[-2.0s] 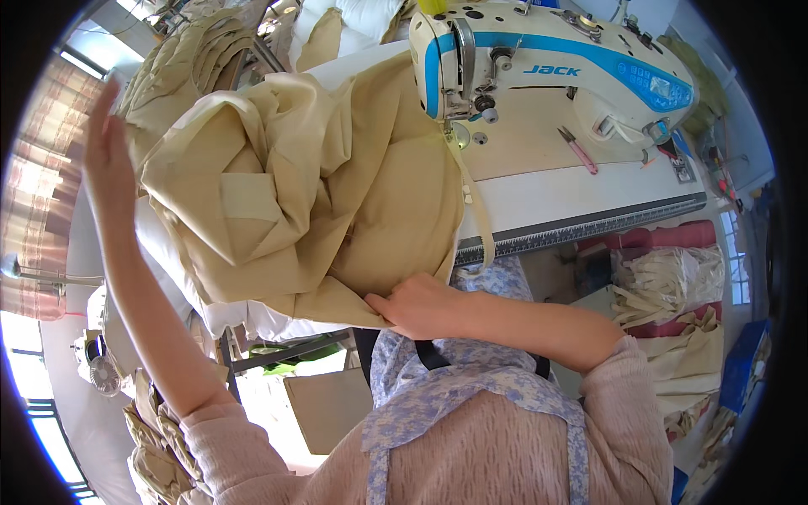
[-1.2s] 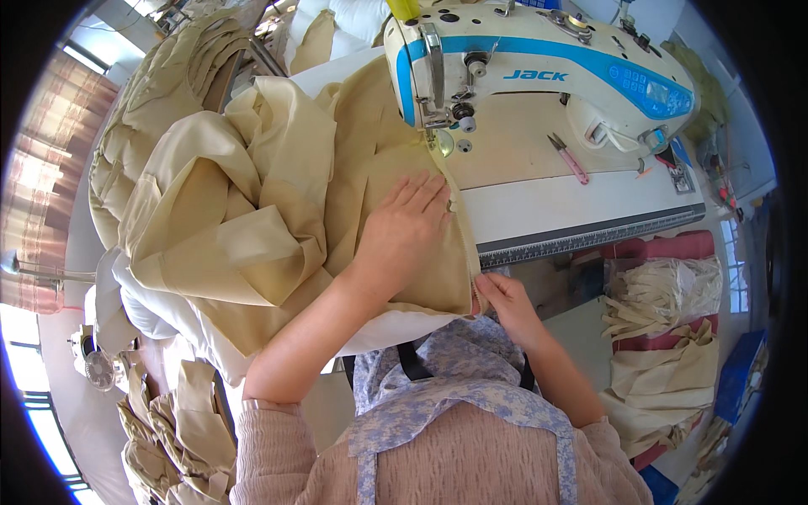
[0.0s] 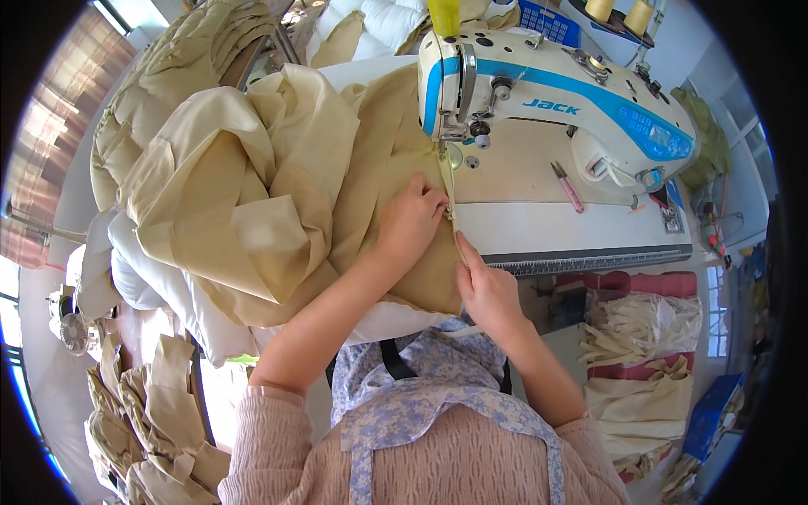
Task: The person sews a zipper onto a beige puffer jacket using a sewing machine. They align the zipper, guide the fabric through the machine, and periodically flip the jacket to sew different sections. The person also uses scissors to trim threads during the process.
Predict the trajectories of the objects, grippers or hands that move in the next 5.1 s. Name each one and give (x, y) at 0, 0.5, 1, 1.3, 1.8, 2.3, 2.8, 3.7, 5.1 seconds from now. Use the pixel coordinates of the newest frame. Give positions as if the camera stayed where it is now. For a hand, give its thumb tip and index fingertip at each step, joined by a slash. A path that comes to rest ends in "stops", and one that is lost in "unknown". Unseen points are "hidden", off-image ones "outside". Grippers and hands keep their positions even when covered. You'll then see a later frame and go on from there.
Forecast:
beige puffer jacket: (290, 205) (289, 205) (288, 202) (287, 203) (290, 203) (291, 199) (288, 201) (320, 196) (332, 185)
beige zipper: (454, 225) (454, 222) (451, 220) (452, 223) (461, 225) (458, 223) (455, 224) (443, 225) (439, 214)
left hand: (441, 206)/(442, 202) (440, 206)/(438, 205) (426, 161)/(425, 160) (429, 163)/(423, 161) (432, 192)/(429, 184) (435, 211)/(431, 212) (424, 152)/(420, 149) (423, 212)/(440, 192) (433, 217)/(441, 204)
right hand: (458, 269)/(465, 231) (461, 269)/(460, 236) (463, 272)/(457, 241) (465, 273)/(460, 242) (472, 261)/(464, 233) (463, 263)/(459, 236) (455, 273)/(455, 240) (448, 297)/(436, 282) (445, 309)/(442, 297)

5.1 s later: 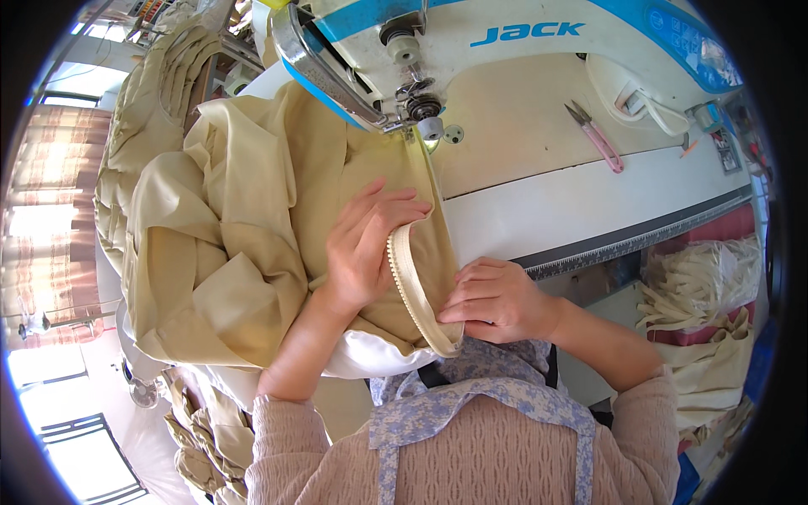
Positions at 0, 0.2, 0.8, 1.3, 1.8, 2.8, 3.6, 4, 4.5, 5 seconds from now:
beige puffer jacket: (280, 234) (280, 230) (265, 226) (268, 215) (276, 213) (237, 206) (219, 251) (266, 250) (277, 251) (279, 266)
beige zipper: (400, 250) (430, 244) (444, 230) (430, 228) (437, 228) (445, 222) (445, 222) (445, 222) (445, 222) (455, 257)
left hand: (415, 230)/(417, 214) (426, 239)/(429, 230) (425, 232)/(432, 218) (409, 243)/(423, 219) (421, 235)/(430, 213) (342, 196)/(330, 176) (382, 404)/(388, 383) (296, 335)/(295, 319) (404, 246)/(392, 204) (426, 274)/(440, 239)
right hand: (458, 326)/(448, 320) (458, 326)/(454, 320) (459, 312)/(454, 306) (450, 323)/(448, 312) (447, 322)/(441, 311) (440, 240)/(426, 228) (253, 284)/(240, 268) (368, 385)/(355, 366) (436, 381)/(433, 368) (481, 335)/(474, 341)

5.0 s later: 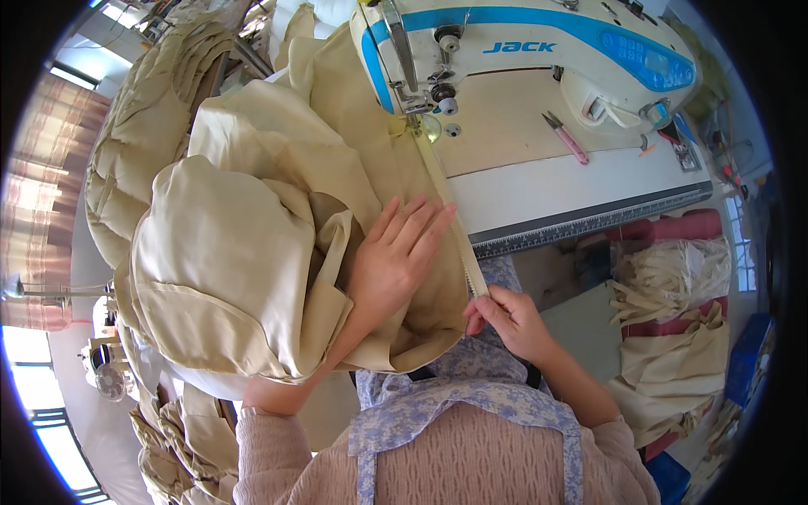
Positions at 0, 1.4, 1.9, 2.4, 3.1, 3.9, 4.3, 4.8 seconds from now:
beige puffer jacket: (290, 227) (297, 200) (298, 198) (288, 200) (289, 183) (301, 183) (278, 168) (268, 193)
beige zipper: (454, 221) (410, 211) (429, 216) (444, 212) (435, 202) (438, 213) (433, 212) (452, 186)
left hand: (424, 246)/(440, 209) (410, 205)/(415, 189) (423, 212)/(427, 203) (428, 213)/(432, 203) (417, 211)/(431, 185) (415, 200)/(425, 188) (413, 168)/(415, 153) (370, 354)/(381, 331)
right hand: (473, 304)/(465, 314) (457, 269)/(437, 247) (457, 283)/(449, 273) (453, 282)/(440, 271) (452, 258)/(453, 254) (449, 273)/(451, 263) (437, 223)/(436, 216) (392, 302)/(396, 252)

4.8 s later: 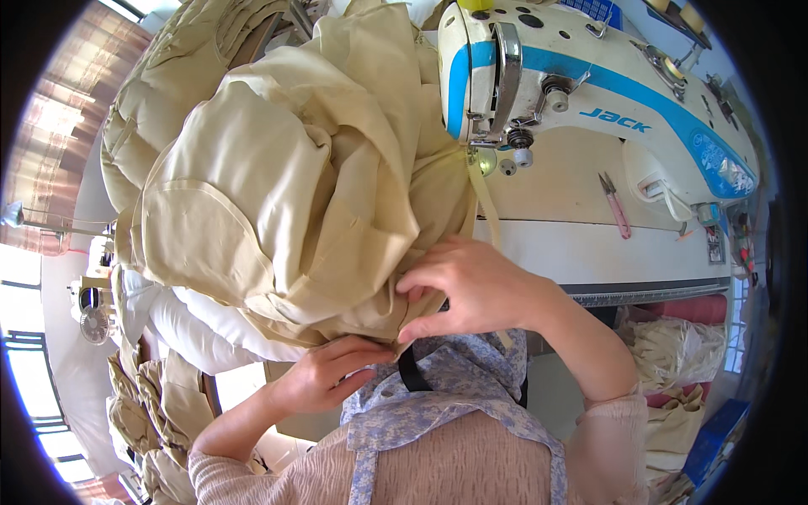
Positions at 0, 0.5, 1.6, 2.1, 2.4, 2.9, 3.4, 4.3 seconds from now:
beige puffer jacket: (297, 189) (300, 187) (313, 211) (320, 205) (332, 204) (332, 201) (320, 181) (325, 176)
beige zipper: (489, 217) (489, 217) (487, 255) (444, 265) (430, 255) (473, 268) (474, 246) (475, 219)
left hand: (370, 380)/(387, 361) (264, 306)/(266, 288) (416, 302)/(431, 290) (438, 247)/(460, 212) (439, 221)/(454, 199) (455, 261)/(465, 245) (455, 223)/(470, 209) (451, 252)/(468, 231)
right hand: (407, 339)/(420, 283) (401, 332)/(384, 297) (491, 323)/(491, 316) (480, 330)/(472, 316) (465, 305)/(452, 281) (475, 315)/(468, 294) (474, 285)/(467, 263) (477, 304)/(468, 286)

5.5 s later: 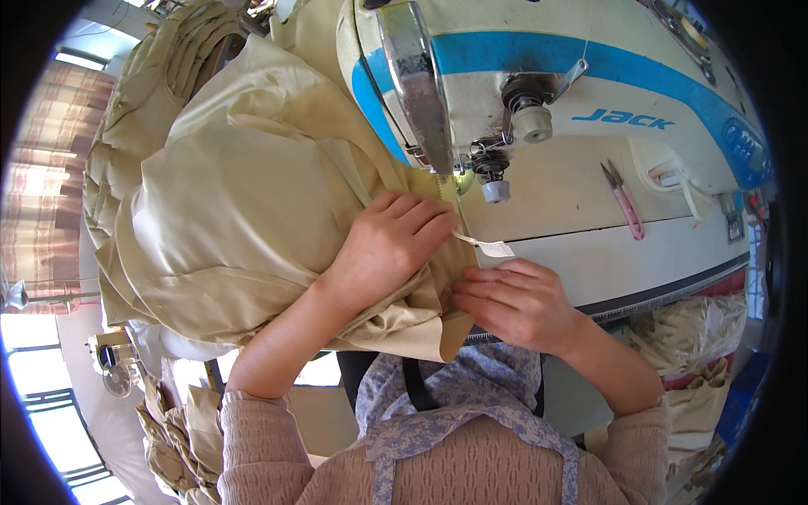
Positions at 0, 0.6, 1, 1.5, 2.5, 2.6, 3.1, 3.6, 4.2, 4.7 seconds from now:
beige puffer jacket: (271, 202) (262, 194) (268, 230) (262, 217) stops
beige zipper: (458, 230) (454, 214) stops
left hand: (428, 240)/(446, 222) (411, 259)/(371, 258) (415, 264)/(420, 219) (441, 257)/(461, 236) (438, 258)/(451, 237) (438, 248)/(451, 226) (432, 284)/(448, 257) (430, 268)/(450, 231) (434, 280)/(445, 249) (433, 280)/(445, 251)
right hand: (472, 310)/(464, 298) (456, 320)/(456, 309) (454, 376)/(451, 371) (458, 356)/(444, 346) (479, 298)/(466, 282) (480, 288)/(467, 273) (485, 251)/(483, 229) (472, 249)/(479, 246) (471, 237)/(483, 236) (472, 245)/(479, 240)

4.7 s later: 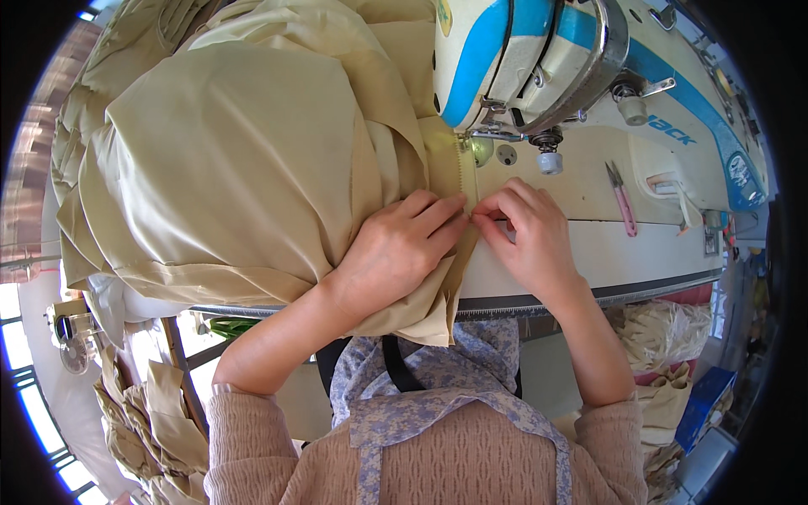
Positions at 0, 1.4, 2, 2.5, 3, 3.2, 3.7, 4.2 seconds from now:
beige puffer jacket: (259, 164) (264, 160) (263, 160) (266, 164) (272, 158) (270, 153) (266, 147) (270, 129)
beige zipper: (468, 179) (469, 177) (469, 177) (469, 175) (469, 177) (470, 176) (465, 161) (467, 151)
left hand: (439, 251)/(455, 222) (436, 247)/(456, 218) (437, 246)/(458, 218) (435, 245)/(463, 216) (438, 245)/(465, 216) (438, 243)/(461, 215) (438, 208)/(456, 186) (436, 184)/(456, 159)
right hand: (479, 219)/(489, 215) (481, 221)/(489, 216) (479, 220)/(488, 217) (480, 206)/(490, 205) (497, 232)/(486, 214) (494, 236)/(485, 214) (493, 196)/(479, 184) (491, 176)/(479, 159)

